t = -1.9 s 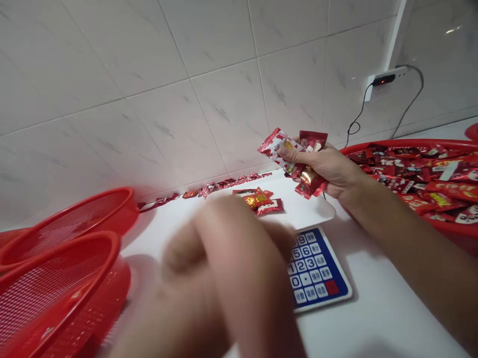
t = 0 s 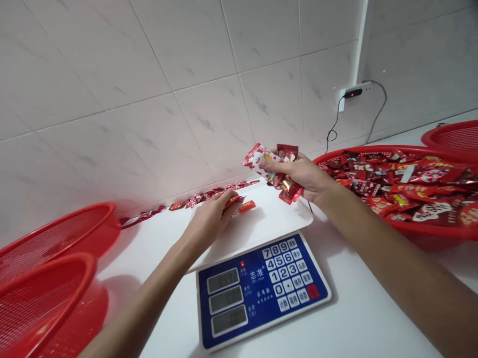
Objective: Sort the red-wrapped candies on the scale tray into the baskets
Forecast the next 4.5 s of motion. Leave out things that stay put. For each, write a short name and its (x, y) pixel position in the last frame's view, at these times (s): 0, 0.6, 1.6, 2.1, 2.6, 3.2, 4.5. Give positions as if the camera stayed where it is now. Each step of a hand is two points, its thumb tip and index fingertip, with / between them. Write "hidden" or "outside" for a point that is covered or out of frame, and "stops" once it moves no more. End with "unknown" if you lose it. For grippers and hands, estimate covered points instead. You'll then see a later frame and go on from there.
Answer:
white and red candy packet: (260, 160) (256, 171) (237, 179) (229, 226) (238, 216) stops
red candy with gold lettering: (288, 188) (285, 193) (266, 199) (268, 197) (270, 194) (269, 191) (234, 194)
dark red candy with white label: (287, 153) (278, 161) (265, 169) (269, 165) (273, 161) (284, 160) hidden
left hand: (239, 201)/(239, 204) (254, 209)/(245, 193) unknown
right hand: (252, 168)/(262, 158) (252, 179)/(260, 165) (243, 181)/(250, 175) (233, 225)/(236, 214) (251, 164)/(247, 164) (255, 162)/(256, 156) (238, 202)/(242, 202)

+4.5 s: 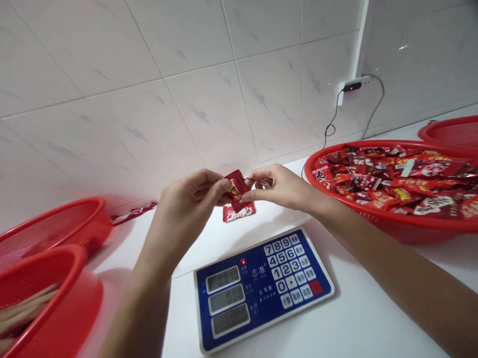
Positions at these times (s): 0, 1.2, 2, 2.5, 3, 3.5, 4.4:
red candy with gold lettering: (236, 188) (222, 224) stops
dark red candy with white label: hidden (247, 182) (239, 192) (260, 206) stops
red candy with pale label: hidden hidden hidden (288, 189) (263, 187) (245, 178) (245, 222)
left hand: (233, 183)/(231, 187) (246, 187)/(243, 180) (239, 195)/(235, 199) (253, 198)/(258, 191) (265, 199)/(266, 201) (247, 192)/(246, 194) (212, 193)/(218, 194)
right hand: (240, 197)/(244, 197) (218, 190)/(227, 194) (250, 165)/(260, 180) (275, 101)/(250, 142) (244, 122)/(236, 154) (245, 183)/(242, 182) (281, 158)/(278, 150)

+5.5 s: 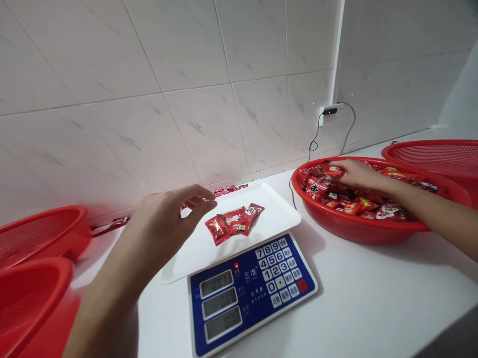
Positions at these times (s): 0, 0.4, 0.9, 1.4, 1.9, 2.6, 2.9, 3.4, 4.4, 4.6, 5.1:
small orange-red candy: hidden (327, 149) (216, 198) (219, 211) (219, 211) (219, 211) (219, 211) (219, 211) (219, 211) (219, 211) hidden
red candy with pale label: hidden (326, 141) (239, 187) (246, 180) (236, 184) (235, 185) (248, 164) (242, 180) (252, 179) (248, 180) (240, 173)
dark red wrapped candy: hidden hidden hidden hidden hidden hidden (241, 186) (233, 202) (216, 202) (203, 204) (209, 217)
red wrapped candy: hidden hidden hidden (270, 204) (265, 214) (261, 214) hidden hidden (260, 197) (260, 199) (253, 200)
left hand: (211, 203)/(212, 207) (213, 194)/(214, 194) (210, 193)/(212, 200) (216, 196)/(219, 195) (224, 193)/(220, 187) (229, 193)/(231, 183) (246, 201)/(241, 210) (233, 205)/(222, 227) (202, 197)/(207, 203) (193, 203)/(199, 209) (227, 194)/(229, 194)
right hand: (327, 177)/(325, 175) (309, 158)/(311, 159) (234, 203)/(229, 193) (235, 194)/(223, 183) (223, 202)/(220, 195) (218, 205)/(218, 195) (230, 169)/(233, 164) (228, 193)/(240, 196) (238, 189)/(248, 195) (240, 192)/(238, 193) (222, 191)/(238, 197)

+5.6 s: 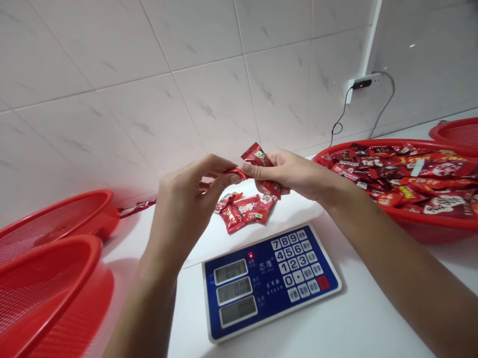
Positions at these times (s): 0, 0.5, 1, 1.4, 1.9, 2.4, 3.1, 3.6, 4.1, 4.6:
red candy with pale label: (256, 156) (262, 157) (254, 172) (249, 181) (237, 174) (244, 180) hidden hidden hidden hidden
shiny red wrapped candy: (236, 174) (228, 193) (231, 198) (231, 198) (231, 198) hidden hidden hidden hidden hidden
red wrapped candy: (272, 187) (272, 178) (273, 192) (270, 205) (274, 194) (272, 190) (244, 173) (244, 175) (243, 177) (223, 195)
left hand: (235, 174)/(237, 175) (226, 187)/(217, 203) (208, 192)/(213, 199) (246, 187)/(246, 189) (231, 177)/(226, 178) (234, 188)/(240, 191) (238, 180)/(236, 183) (237, 181)/(234, 187) (238, 180)/(241, 179) (221, 190)/(217, 202)
right hand: (234, 169)/(264, 184) (249, 167)/(261, 177) (243, 189)/(260, 191) (239, 209)/(249, 207) (241, 182)/(251, 193) (244, 180)/(254, 189) (243, 177)/(233, 171) (241, 181)/(232, 176) (239, 168)/(237, 181) (245, 175)/(248, 178)

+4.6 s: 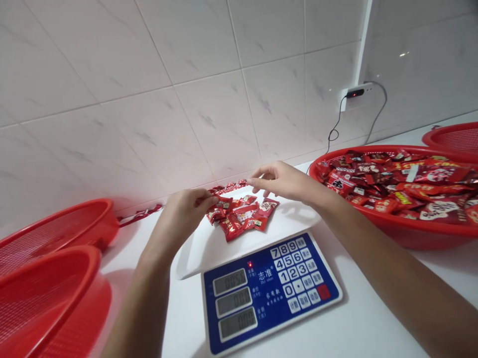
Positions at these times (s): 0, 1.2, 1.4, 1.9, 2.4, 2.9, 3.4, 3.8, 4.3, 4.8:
small orange-red candy: hidden hidden hidden hidden hidden (290, 170) (259, 202) (259, 202) (259, 202) hidden
left hand: (220, 199)/(217, 211) (221, 188)/(216, 193) stops
right hand: (244, 184)/(247, 186) (248, 176)/(249, 180) (277, 165)/(271, 166) (351, 181)/(347, 175) (357, 191)/(351, 193) (297, 167)/(291, 166) (261, 172)/(257, 167) (303, 126)/(303, 119) (299, 131)/(296, 127) (261, 213)/(256, 190)

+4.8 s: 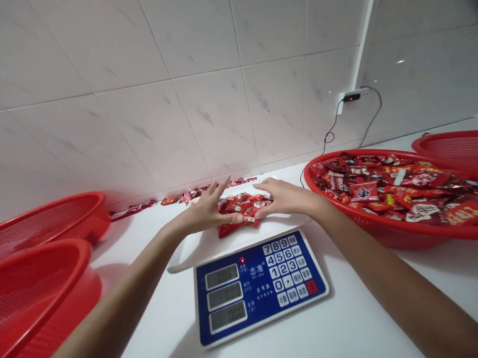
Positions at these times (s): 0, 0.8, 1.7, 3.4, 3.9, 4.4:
pile of assorted red candies: (243, 211) (249, 219) (231, 200) hidden outside outside
handful of red and floral candies: hidden hidden hidden hidden (329, 189) (369, 147)
left hand: (244, 214)/(229, 176) (265, 213)/(257, 204) (238, 182)/(235, 186) unknown
right hand: (256, 211)/(252, 189) (256, 216)/(247, 216) (271, 195)/(263, 186) (342, 208)/(324, 178) (333, 195)/(320, 187) (353, 141)/(357, 134)

